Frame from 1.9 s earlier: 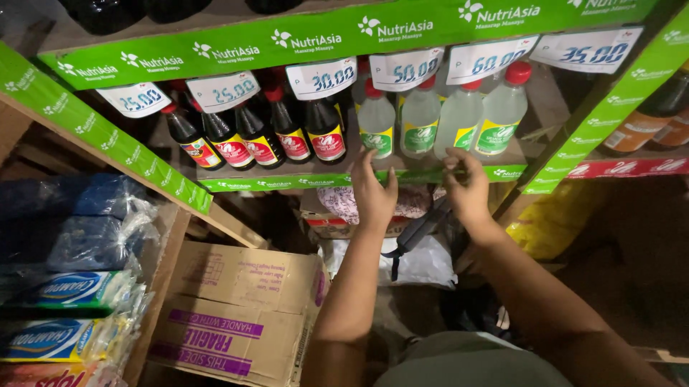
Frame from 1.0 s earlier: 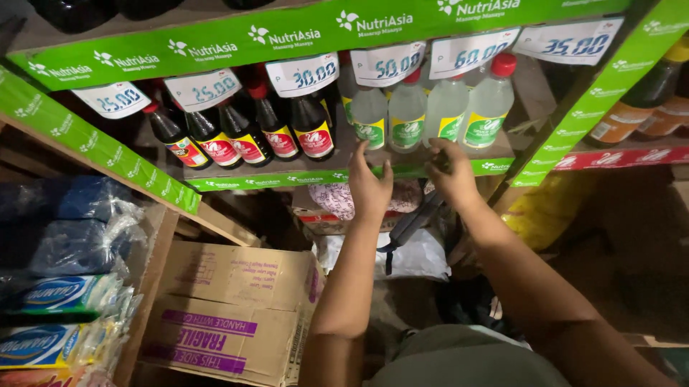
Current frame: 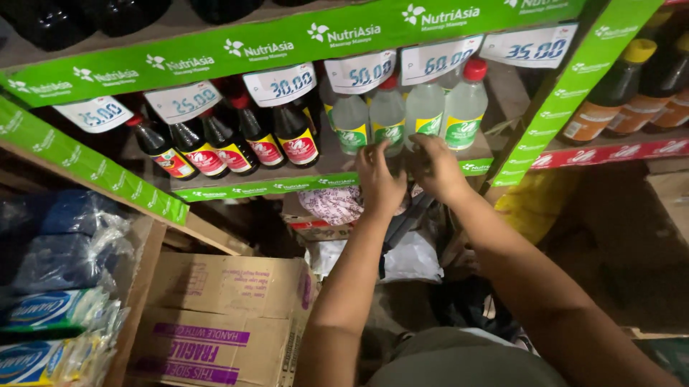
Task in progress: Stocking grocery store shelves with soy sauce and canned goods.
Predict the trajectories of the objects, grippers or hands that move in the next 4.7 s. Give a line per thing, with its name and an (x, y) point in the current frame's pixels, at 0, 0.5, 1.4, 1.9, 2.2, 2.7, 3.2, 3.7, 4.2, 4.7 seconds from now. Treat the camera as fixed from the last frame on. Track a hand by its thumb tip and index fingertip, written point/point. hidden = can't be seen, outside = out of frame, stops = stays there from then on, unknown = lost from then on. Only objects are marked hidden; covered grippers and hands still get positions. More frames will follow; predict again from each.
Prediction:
dark blue cloth: hidden hidden hidden hidden hidden hidden (649, 264) (669, 264) (637, 255) (646, 259)
left hand: (404, 169)/(388, 141) (396, 161)/(345, 135) (284, 292)/(278, 281) (297, 386)/(301, 370) (299, 364)/(306, 348) (386, 300)/(391, 288) (643, 229)/(632, 212) (657, 254)/(656, 236) (632, 265)/(636, 249) (620, 264)/(626, 237)
right hand: (412, 164)/(413, 136) (446, 147)/(443, 140) (440, 185)/(434, 171) (439, 182)/(437, 174) (446, 191)/(442, 183) (602, 229)/(601, 212) outside outside outside/(686, 277) outside/(672, 286)

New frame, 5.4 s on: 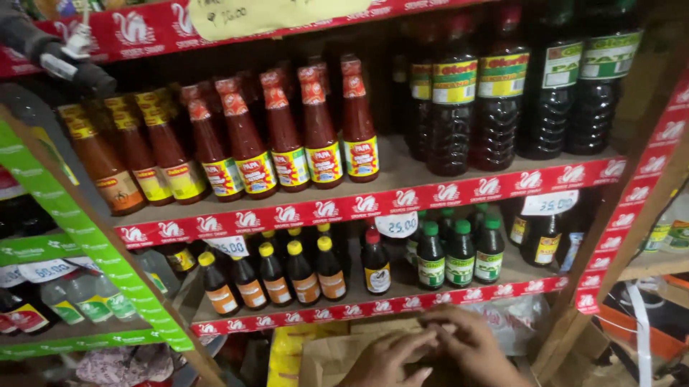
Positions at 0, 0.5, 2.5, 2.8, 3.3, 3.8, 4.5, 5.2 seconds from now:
red Family's sardine can: hidden outside (368, 124) (399, 297) (397, 385) (385, 378) hidden hidden
yellow Argentina can: hidden outside (413, 116) (427, 283) (415, 377) hidden hidden hidden
left hand: (427, 372)/(431, 331) (401, 257)/(399, 216) (396, 146)/(347, 97) (418, 323)/(385, 256) outside/(400, 374) outside/(403, 373) (425, 138)/(423, 96) (392, 23)/outside
right hand: (437, 330)/(424, 315) (418, 227)/(408, 210) (424, 140)/(445, 107) (431, 303)/(423, 246) outside/(417, 369) outside/(429, 373) (429, 122)/(435, 86) (406, 9)/outside

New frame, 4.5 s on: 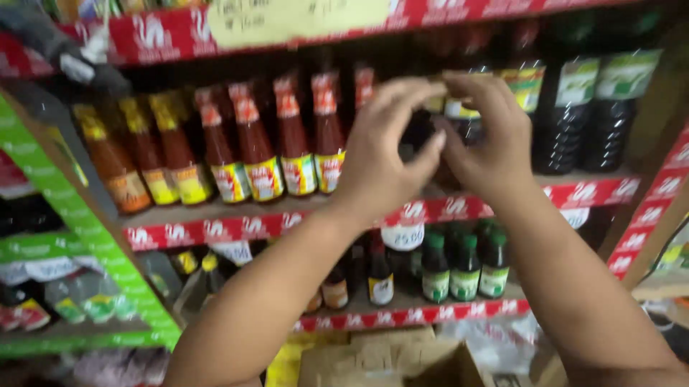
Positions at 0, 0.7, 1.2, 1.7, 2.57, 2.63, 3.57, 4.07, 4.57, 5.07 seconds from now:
yellow Argentina can: hidden outside outside outside (432, 21) (429, 22) (391, 81) (406, 354) outside outside
yellow Argentina can: hidden outside outside outside outside outside (393, 19) (407, 307) (417, 376) (419, 381)
yellow Argentina can: outside outside hidden hidden hidden hidden hidden (453, 296) (444, 364) outside
left hand: (439, 139)/(437, 94) (399, 19)/outside (392, 11)/outside (394, 14)/outside (439, 27)/(443, 10) (436, 26)/(437, 9) (396, 98)/(392, 45) outside/(424, 328) outside outside
right hand: (441, 123)/(449, 84) (414, 4)/outside outside outside outside outside unknown

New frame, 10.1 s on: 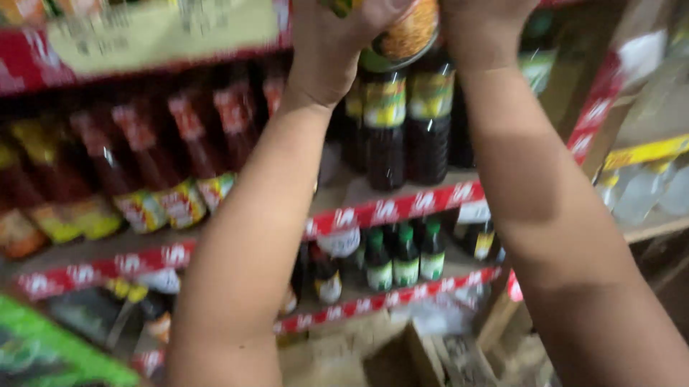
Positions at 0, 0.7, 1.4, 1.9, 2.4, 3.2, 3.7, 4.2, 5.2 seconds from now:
green Argentina Giniling can: (396, 30) (328, 312) (325, 356) (321, 332) hidden hidden hidden hidden hidden
green Argentina Giniling can: (314, 147) (325, 281) (328, 335) (351, 333) (342, 346) stops
green Argentina Giniling can: (436, 111) (374, 283) (385, 332) stops
left hand: (395, 5)/outside (339, 326)/(327, 289) (333, 366)/(339, 336) (336, 339)/(329, 319) (334, 358)/(313, 332) (325, 93)/(309, 55) outside outside outside
right hand: outside (369, 295)/(367, 253) (331, 332)/(332, 317) (351, 330)/(347, 315) (365, 331)/(357, 320) (365, 98)/(366, 85) outside outside outside

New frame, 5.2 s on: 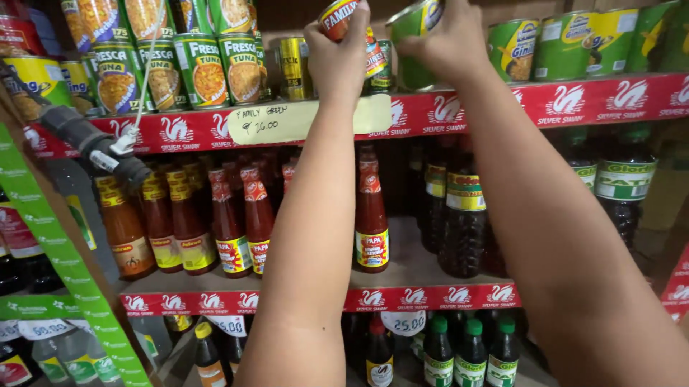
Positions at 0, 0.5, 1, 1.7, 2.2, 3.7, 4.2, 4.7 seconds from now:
red Family's sardine can: (353, 37) (370, 51) (417, 184) outside outside hidden hidden hidden
green Argentina Giniling can: (418, 43) (428, 43) (514, 165) outside outside hidden hidden hidden
green Argentina Giniling can: (563, 46) (563, 46) hidden hidden hidden hidden (532, 70) (521, 58)
left hand: (364, 7)/(331, 21) (382, 21)/(375, 15) (417, 171)/(411, 167) outside outside (532, 129)/(530, 95) (470, 74)/(456, 51) (480, 91)/(431, 32)
right hand: (402, 40)/outside outside/(432, 1) (470, 191)/(436, 191) outside outside (547, 114)/(563, 87) (543, 61)/(566, 31) (508, 44)/(535, 19)

